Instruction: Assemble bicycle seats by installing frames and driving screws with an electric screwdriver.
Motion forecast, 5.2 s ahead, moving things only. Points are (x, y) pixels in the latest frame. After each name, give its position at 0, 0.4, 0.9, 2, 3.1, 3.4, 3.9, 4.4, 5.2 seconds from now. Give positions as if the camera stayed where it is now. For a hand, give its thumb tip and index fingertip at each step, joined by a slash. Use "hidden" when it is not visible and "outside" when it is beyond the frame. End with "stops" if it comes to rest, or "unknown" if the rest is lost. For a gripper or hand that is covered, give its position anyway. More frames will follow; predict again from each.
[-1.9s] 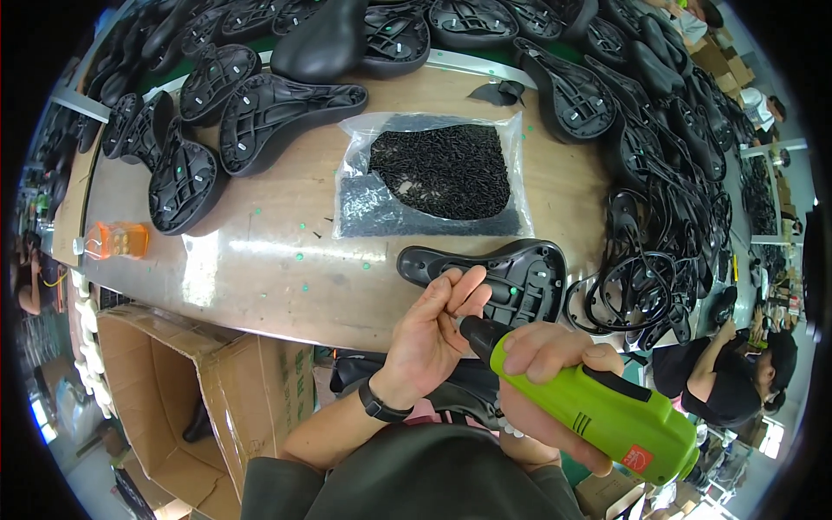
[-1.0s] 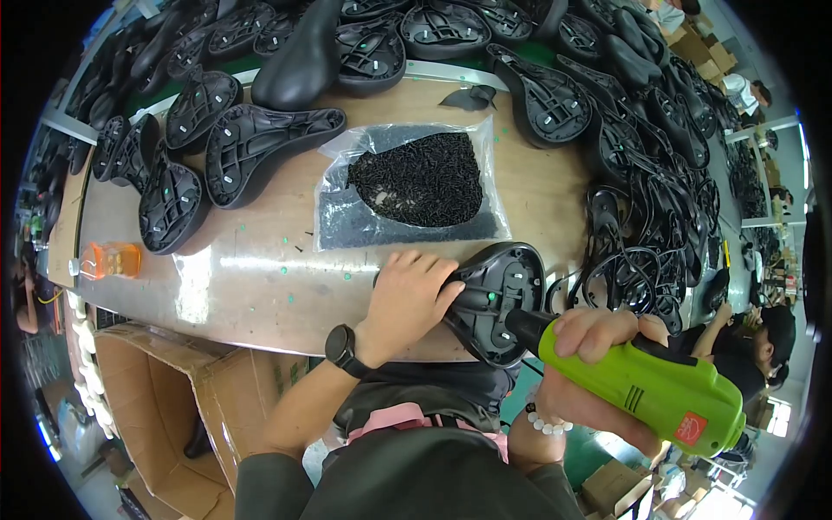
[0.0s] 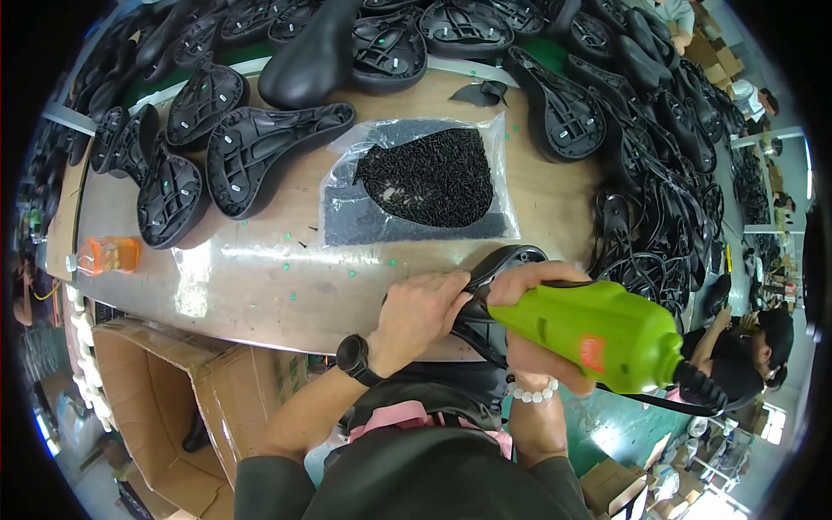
green electric screwdriver: (582, 330) (632, 367) (621, 414) (581, 399) (634, 375) (639, 384) (635, 416) (633, 372) (611, 295)
left hand: (467, 299)/(465, 278) (385, 182)/(378, 172) (448, 273)/(456, 283) (460, 346)/(460, 324) (404, 178)/(396, 167) (404, 188)/(401, 178) (480, 319)/(487, 309) (479, 323)/(496, 304) (485, 319)/(484, 306)
right hand: (542, 335)/(528, 285) (648, 446)/(630, 299) (623, 491)/(652, 365) (582, 459)/(565, 350) (678, 427)/(641, 311) (670, 445)/(651, 321) (632, 496)/(661, 367) (625, 460)/(633, 319) (626, 360)/(574, 232)

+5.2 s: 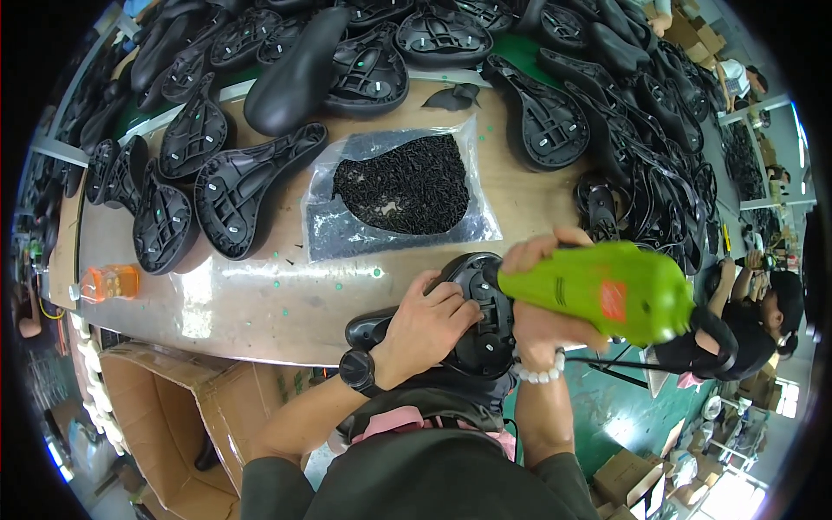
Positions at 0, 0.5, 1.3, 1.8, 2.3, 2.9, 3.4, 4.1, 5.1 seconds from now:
green electric screwdriver: (591, 289) (615, 375) (568, 440) (635, 399) (620, 368) (631, 379) (611, 423) (619, 388) (666, 408)
black bicycle seat with green sticker: (462, 316) (463, 317) (456, 307) (452, 302) (144, 517) hidden hidden hidden hidden
small black screw: hidden hidden hidden hidden hidden hidden (492, 349) (501, 370) hidden
left hand: (473, 321)/(471, 309) (489, 349)/(490, 317) unknown
right hand: (610, 355)/(551, 228) (621, 455)/(591, 316) (523, 442)/(554, 397) (686, 418)/(649, 357) (678, 378)/(623, 326) (662, 419)/(628, 335) (611, 491)/(609, 378) (633, 454)/(613, 346) (681, 429)/(664, 395)

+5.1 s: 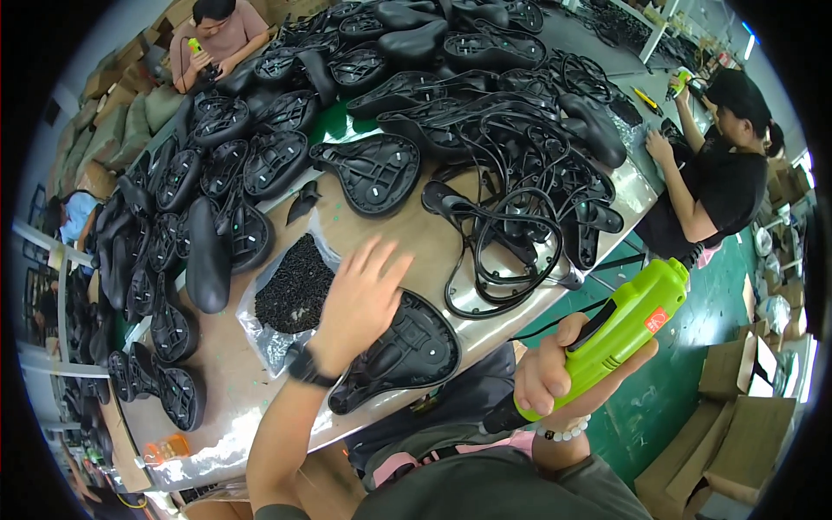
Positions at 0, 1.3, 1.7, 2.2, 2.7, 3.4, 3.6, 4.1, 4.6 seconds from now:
green electric screwdriver: (601, 341) (471, 234) (498, 278) (476, 332) (472, 328) (460, 321) (459, 328) (496, 297) (454, 289)
black bicycle seat: (400, 348) (400, 348) (396, 344) (401, 354) (400, 355) (404, 363) (403, 367) (403, 375) (404, 381)
black plastic seat rim frame: (514, 240) (377, 307) (406, 338) (412, 352) (409, 353) (413, 361) (414, 367) (415, 377) (418, 383)
left hand: (397, 294)/(411, 263) (327, 360)/(328, 354) (355, 376)/(342, 360) (366, 413)/(349, 376) (366, 417)/(346, 380) (379, 314)/(374, 306) (384, 324)/(377, 304) (412, 357)/(398, 315) (414, 358)/(400, 316)
right hand: (659, 343)/(569, 335) (478, 204)/(452, 218) (498, 262)/(479, 268) (462, 340)/(461, 324) (457, 340)/(458, 324) (443, 347)/(456, 326) (442, 358)/(451, 337) (486, 305)/(468, 295) (503, 339)/(414, 271)

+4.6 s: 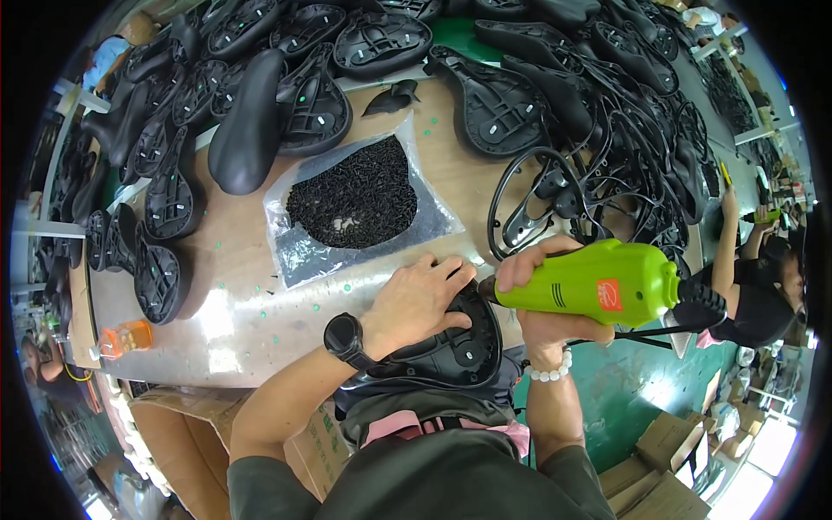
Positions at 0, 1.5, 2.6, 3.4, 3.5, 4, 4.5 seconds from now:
green electric screwdriver: (585, 285) (621, 393) (613, 351) (580, 402) (585, 383) (580, 429) (595, 426)
black bicycle seat: (439, 341) (440, 339) (431, 335) (430, 331) (428, 324) (418, 324) (410, 330)
black plastic seat rim frame: (439, 341) (443, 344) (432, 336) (429, 332) (425, 326) (413, 328) (404, 333)
left hand: (465, 321)/(468, 270) (454, 323)/(458, 310) (439, 401)/(444, 393) (448, 398)/(453, 390) (455, 394)/(457, 385) (463, 368)/(461, 357) (378, 368)/(338, 338)
right hand: (616, 358)/(538, 241) (632, 469)/(616, 338) (638, 410)/(594, 311) (535, 370)/(542, 336) (544, 389)/(538, 343) (606, 499)/(564, 385) (622, 494)/(594, 384)

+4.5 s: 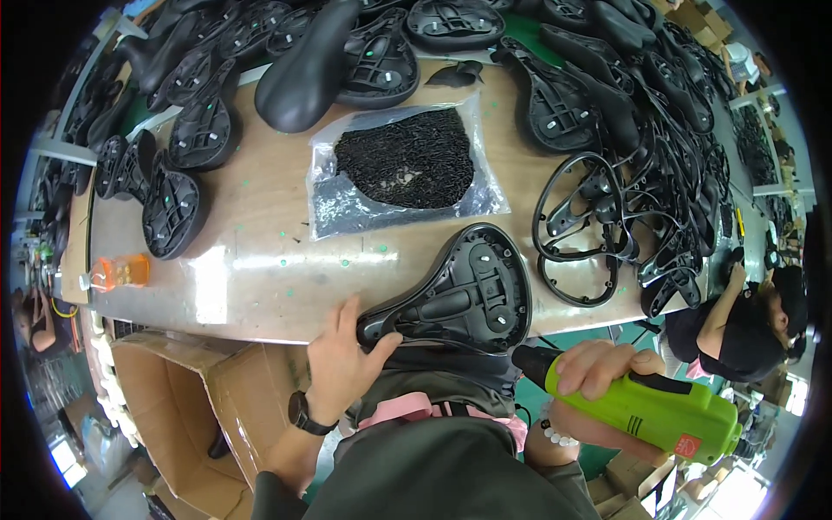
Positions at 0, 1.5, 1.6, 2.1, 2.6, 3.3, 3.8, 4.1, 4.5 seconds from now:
green electric screwdriver: (637, 406) (463, 312) (465, 311) (586, 349) (615, 369) (602, 384) (571, 326) (541, 318) (549, 324)
black bicycle seat: (458, 296) (447, 275) (446, 274) (452, 294) (452, 294) (464, 291) (454, 291) stops
black plastic seat rim frame: (458, 296) (447, 275) (446, 274) (452, 294) (452, 294) (464, 291) (454, 291) stops
left hand: (403, 335)/(365, 298) (422, 275)/(406, 251) (424, 278)/(401, 255) (389, 175)/(376, 161) (398, 195)/(394, 187) (454, 308)/(457, 294) (420, 283)/(419, 267) (442, 297)/(436, 286) (447, 302)/(442, 293)
right hand: (649, 478)/(647, 361) (411, 355)/(407, 250) (420, 358)/(418, 251) (635, 440)/(565, 283) (648, 452)/(614, 304) (621, 472)/(593, 324) (583, 416)/(532, 264) (476, 327)/(471, 274) (496, 328)/(486, 278)

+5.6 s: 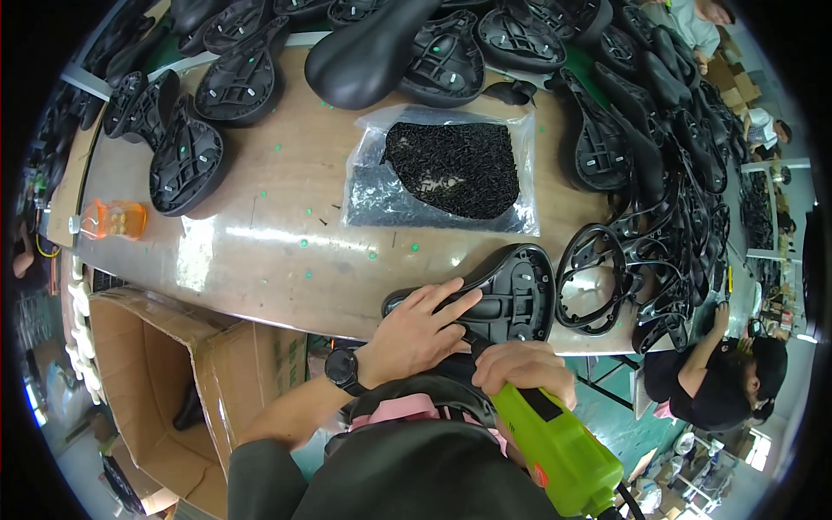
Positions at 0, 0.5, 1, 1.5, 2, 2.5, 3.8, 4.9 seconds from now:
green electric screwdriver: (551, 439) (560, 415) (541, 448) (523, 430) (560, 433) (619, 412) (669, 318) (641, 440)
left hand: (464, 349)/(448, 336) (465, 349)/(451, 331) (467, 351)/(449, 337) (467, 352)/(446, 342) (466, 352)/(449, 338) (470, 342)/(465, 313) (491, 236)/(482, 209) (513, 306)/(525, 321)
right hand: (499, 407)/(507, 378) (552, 442)/(534, 354) (521, 442)/(523, 421) (501, 431)/(501, 416) (522, 411)/(544, 386) (631, 447)/(620, 380) (701, 377)/(656, 260) (634, 454)/(650, 431)

